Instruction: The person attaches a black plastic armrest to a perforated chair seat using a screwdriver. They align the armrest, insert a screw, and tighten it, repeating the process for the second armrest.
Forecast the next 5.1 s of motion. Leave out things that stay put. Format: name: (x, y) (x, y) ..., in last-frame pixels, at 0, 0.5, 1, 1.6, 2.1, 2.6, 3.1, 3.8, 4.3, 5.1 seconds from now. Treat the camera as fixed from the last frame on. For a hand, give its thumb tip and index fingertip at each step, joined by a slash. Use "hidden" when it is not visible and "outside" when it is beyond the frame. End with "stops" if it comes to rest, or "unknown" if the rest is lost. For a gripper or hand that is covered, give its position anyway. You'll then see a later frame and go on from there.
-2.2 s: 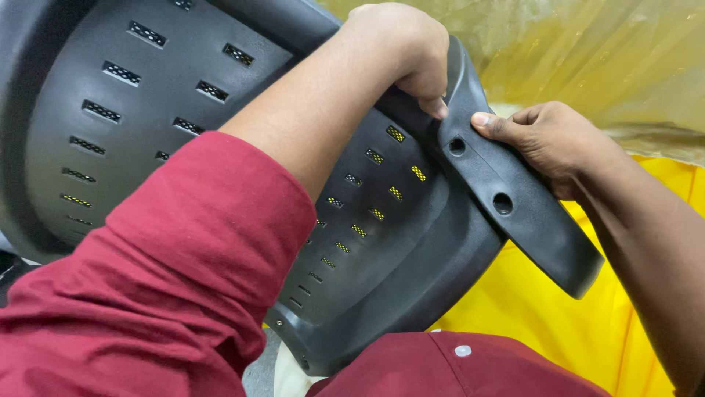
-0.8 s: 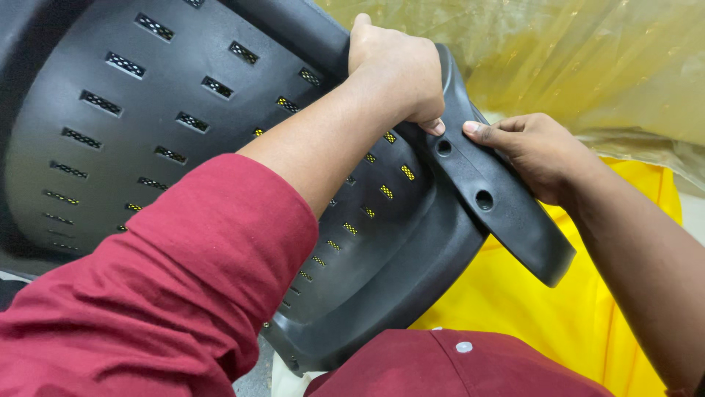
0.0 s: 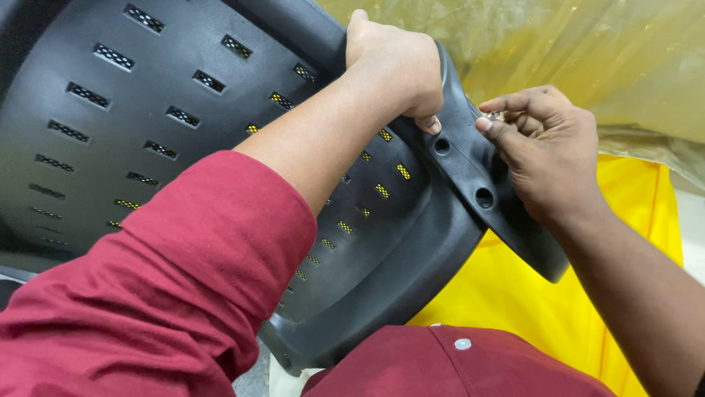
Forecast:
small metal screw: (495, 116) (445, 151) (441, 148) (440, 145) (439, 146) (439, 150) stops
left hand: (431, 134)/(405, 91) (428, 136)/(403, 91) (429, 137)/(403, 92) (426, 137)/(403, 89) (426, 137)/(404, 91) (405, 137)/(393, 96) (391, 119)/(395, 96) (394, 127)/(392, 86) stops
right hand: (482, 126)/(487, 112) (456, 154)/(463, 146) (443, 159)/(451, 149) (444, 154)/(452, 147) (447, 149)/(463, 129) (443, 151)/(464, 113) (439, 158)/(460, 115) (435, 154)/(440, 128) (440, 160)/(444, 131) (443, 160)/(450, 125)

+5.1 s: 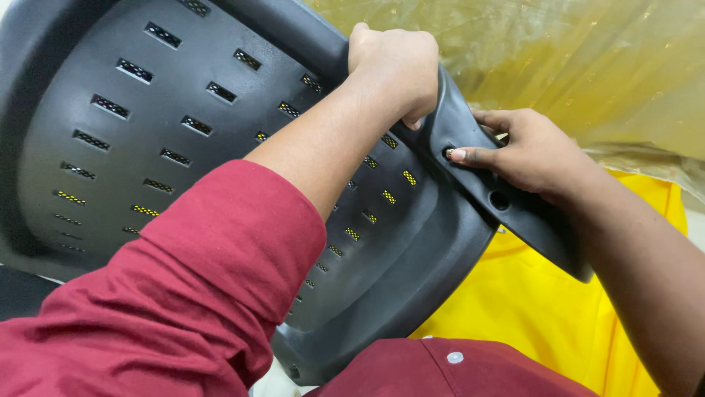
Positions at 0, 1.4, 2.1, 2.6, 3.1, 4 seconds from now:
black perforated chair seat: (242, 143) (242, 154) (249, 159) (247, 154) (248, 158) (245, 170)
black plastic armrest: (497, 182) (483, 193) (478, 201) (474, 206) (476, 201) (466, 192)
small metal screw: (448, 153) (445, 168) (443, 181) (439, 184) stops
left hand: (405, 124)/(409, 90) (430, 173)/(423, 128) (429, 182)/(423, 137) (432, 188)/(419, 138) (428, 184)/(418, 146) (430, 181)/(422, 146)
right hand: (455, 160)/(463, 124) (450, 173)/(473, 123) (451, 188)/(474, 137) (446, 187)/(468, 140) (512, 181)/(502, 182) (411, 208)/(412, 203)

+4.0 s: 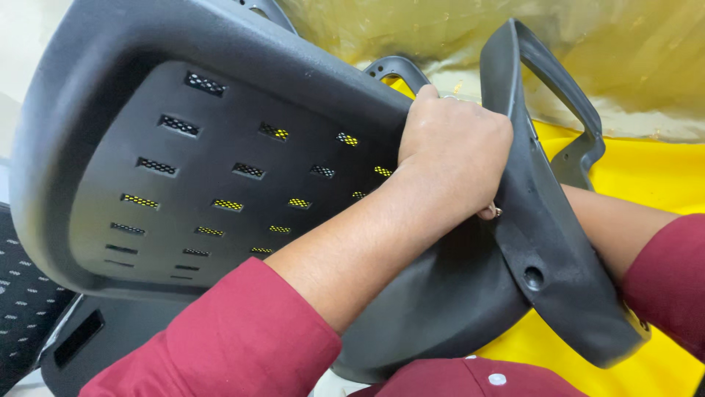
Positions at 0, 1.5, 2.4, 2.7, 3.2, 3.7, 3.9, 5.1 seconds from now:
black perforated chair seat: (275, 215) (286, 196) (301, 254) (300, 231) (297, 206) (286, 196) stops
black plastic armrest: (534, 221) (560, 235) (636, 209) (620, 200) (619, 201) (607, 207) (610, 213) (614, 233)
small metal screw: (497, 212) (504, 207) (538, 197) (530, 180) (533, 171) (527, 165) (531, 167) (538, 178)
black-handled screwdriver: hidden (633, 245) outside (676, 164) (685, 170) outside (673, 265) outside
left hand: (485, 205)/(474, 161) (494, 208)/(471, 142) (528, 193)/(482, 123) (518, 182)/(479, 122) (517, 173)/(493, 101) (522, 147)/(494, 95) (524, 148)/(496, 93) (530, 160)/(506, 102)
right hand: (478, 198)/(479, 191) (534, 196)/(552, 202) (591, 153)/(573, 131) (567, 149)/(558, 143) (581, 143)/(580, 114) outside (676, 246)/outside outside/(492, 316)

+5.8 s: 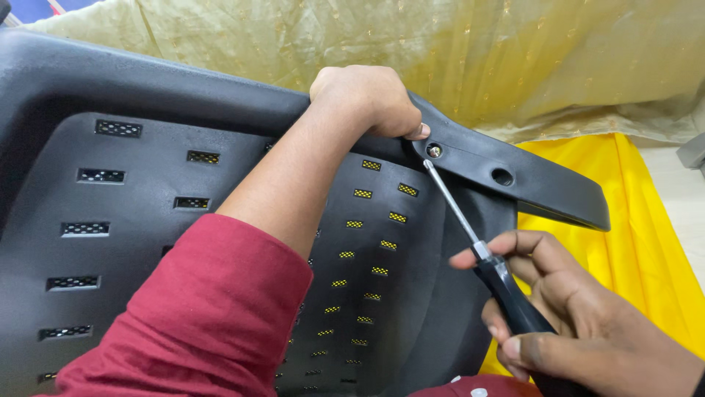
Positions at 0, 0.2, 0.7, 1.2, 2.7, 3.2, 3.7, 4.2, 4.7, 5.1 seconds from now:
black-handled screwdriver: (496, 276) (509, 245) (541, 194) (535, 199) (542, 182) (528, 194) (547, 171) (526, 188) (538, 176) (531, 183)
right hand: (511, 358)/(485, 266) (545, 301)/(513, 230) (593, 228)/(565, 182) (604, 237)/(569, 197) (603, 201)/(650, 174) (577, 245)/(611, 203) (598, 204)/(641, 148) (560, 242)/(540, 184) (572, 201)/(587, 169) (572, 201)/(569, 188)

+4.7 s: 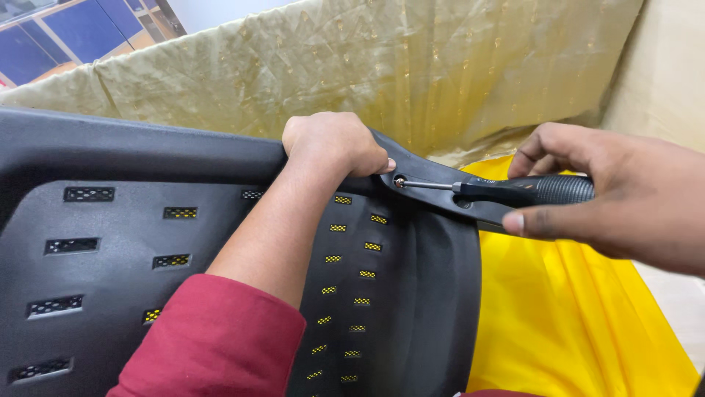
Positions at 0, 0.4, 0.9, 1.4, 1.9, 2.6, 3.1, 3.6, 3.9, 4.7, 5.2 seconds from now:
black perforated chair seat: (218, 300) (221, 300) (226, 300) (231, 298) (232, 293) (234, 291) (231, 288) (230, 289) (230, 293) (236, 293) (235, 297)
black plastic armrest: (460, 185) (465, 186) (471, 191) (473, 188) (473, 185) (477, 186) stops
small metal screw: (400, 183) (403, 183) (410, 189) (412, 185) (411, 182) (415, 184) stops
black-handled screwdriver: (490, 193) (485, 199) (488, 205) (499, 202) (502, 206) (511, 207) (505, 207) (504, 201) (499, 202) (504, 214) (497, 212)
left hand: (389, 167)/(353, 150) (395, 168)/(357, 149) (401, 169)/(364, 153) (404, 170)/(366, 156) (402, 166)/(364, 151) (406, 165)/(366, 152) stops
right hand: (521, 213)/(530, 183) (521, 213)/(518, 201) (526, 243)/(508, 199) (538, 239)/(527, 198) (537, 244)/(527, 205) (546, 237)/(532, 202) (537, 226)/(536, 199) (536, 186)/(528, 200) (532, 245)/(525, 199) (537, 212)/(534, 230) (529, 246)/(511, 213)

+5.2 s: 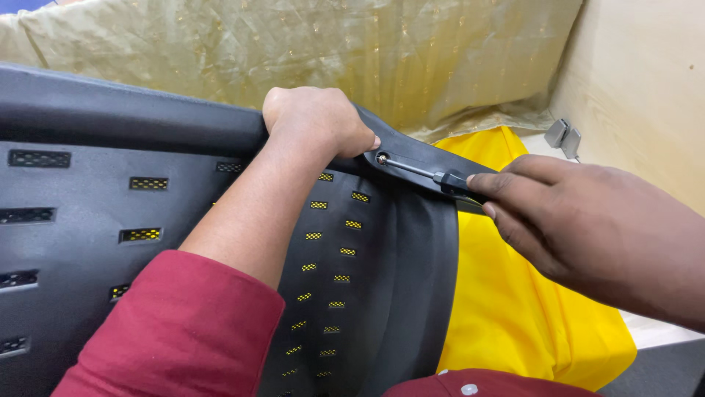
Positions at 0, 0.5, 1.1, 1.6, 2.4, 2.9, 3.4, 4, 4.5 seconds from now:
black perforated chair seat: (189, 276) (190, 279) (190, 282) (180, 289) (178, 291) (173, 291) (176, 297) stops
black plastic armrest: (442, 164) (440, 167) (439, 174) (435, 175) (434, 173) (429, 174) stops
small metal screw: (382, 159) (382, 161) (381, 168) (376, 168) (374, 167) (369, 167) (372, 168) (369, 170) (371, 175)
black-handled screwdriver: (459, 184) (467, 197) (458, 193) (467, 203) (467, 198) (441, 208) (461, 188) (452, 191) (457, 195)
left hand: (374, 144)/(336, 130) (374, 144)/(338, 133) (373, 151)/(337, 141) (366, 153)/(329, 146) (365, 153)/(327, 148) (359, 152)/(323, 153) (362, 154)/(325, 153) (357, 153)/(327, 151) (362, 158)/(328, 159)
right hand: (488, 216)/(473, 186) (490, 238)/(480, 193) (488, 226)/(479, 195) (497, 218)/(501, 205) (514, 234)/(502, 195) (462, 232)/(464, 225) (480, 209)/(486, 173) (486, 206)/(484, 182) (493, 223)/(493, 190)

